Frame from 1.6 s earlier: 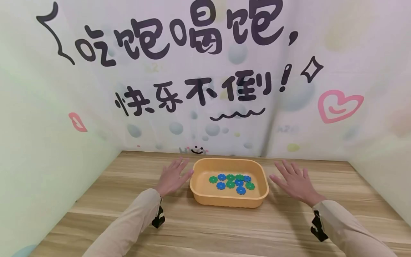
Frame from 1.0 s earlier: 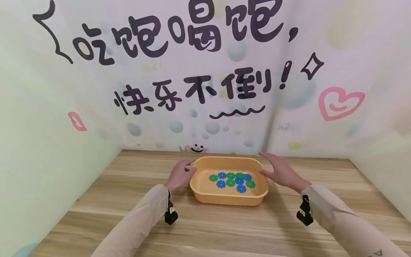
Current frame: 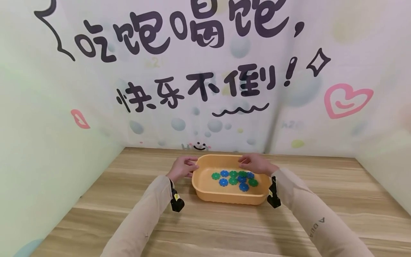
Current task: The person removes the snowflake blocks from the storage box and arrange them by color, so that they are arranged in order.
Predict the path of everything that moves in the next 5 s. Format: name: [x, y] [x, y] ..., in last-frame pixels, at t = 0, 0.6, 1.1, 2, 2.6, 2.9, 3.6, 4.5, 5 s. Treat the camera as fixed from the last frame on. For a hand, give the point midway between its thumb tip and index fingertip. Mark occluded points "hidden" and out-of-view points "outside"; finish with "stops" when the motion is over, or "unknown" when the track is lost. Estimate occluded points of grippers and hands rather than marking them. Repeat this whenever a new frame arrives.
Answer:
green snowflake block: [242, 174] [240, 175] [238, 176] [236, 178] [234, 175] [230, 179] [211, 204] [204, 219] [201, 215]
right hand: [238, 164] [237, 172] [238, 175] [237, 175] [235, 172] [230, 176] [211, 200] [204, 214] [202, 211]

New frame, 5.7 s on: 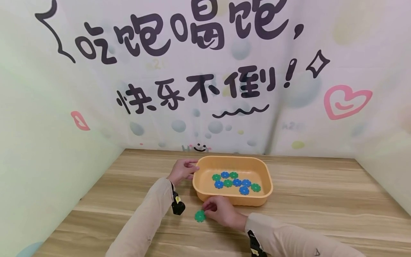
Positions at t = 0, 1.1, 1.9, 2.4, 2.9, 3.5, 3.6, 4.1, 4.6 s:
right hand: [202, 211] [221, 172] [223, 175] [223, 181] [223, 186] stops

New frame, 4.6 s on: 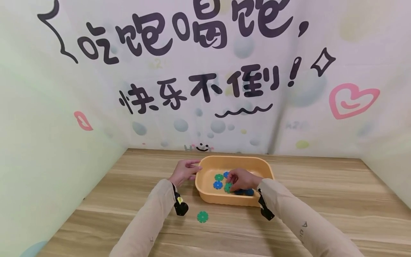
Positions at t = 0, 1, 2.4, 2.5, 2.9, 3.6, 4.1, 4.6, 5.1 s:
green snowflake block: [229, 187] [225, 190] [219, 220] [218, 219] [217, 217] stops
right hand: [228, 186] [224, 187] [219, 217] [219, 217] [217, 214] [216, 214] [218, 214] [229, 193] [246, 174]

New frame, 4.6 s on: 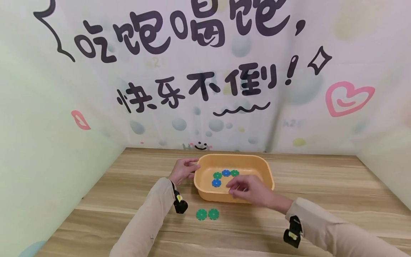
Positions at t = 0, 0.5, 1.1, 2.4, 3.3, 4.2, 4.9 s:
green snowflake block: [257, 186] [257, 186] [257, 186] [257, 186] [257, 186] [257, 186] [235, 183]
right hand: [228, 191] [244, 171] [242, 175] [238, 187] [239, 193] [236, 176] [232, 183]

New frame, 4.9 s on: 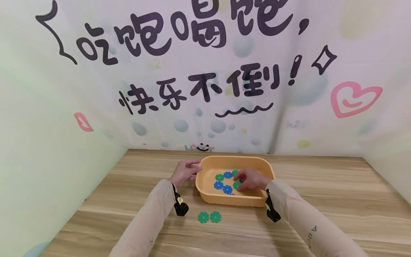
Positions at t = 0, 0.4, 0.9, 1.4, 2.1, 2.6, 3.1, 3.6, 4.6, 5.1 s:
green snowflake block: [237, 186] [236, 185] [234, 185] [240, 185] [230, 209] [231, 224] [229, 219] stops
right hand: [235, 185] [235, 185] [235, 182] [240, 182] [231, 206] [230, 218] [229, 215] [229, 216] [231, 210] [232, 168]

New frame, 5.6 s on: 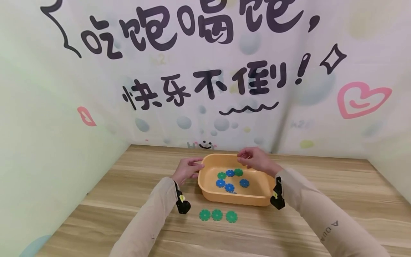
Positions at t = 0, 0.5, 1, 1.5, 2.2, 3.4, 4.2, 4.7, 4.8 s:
green snowflake block: [238, 172] [238, 172] [238, 174] [238, 178] [240, 180] [245, 201] [246, 225] [247, 221] [247, 221]
right hand: [237, 160] [236, 168] [234, 174] [236, 178] [239, 177] [245, 196] [245, 219] [246, 217] [246, 216]

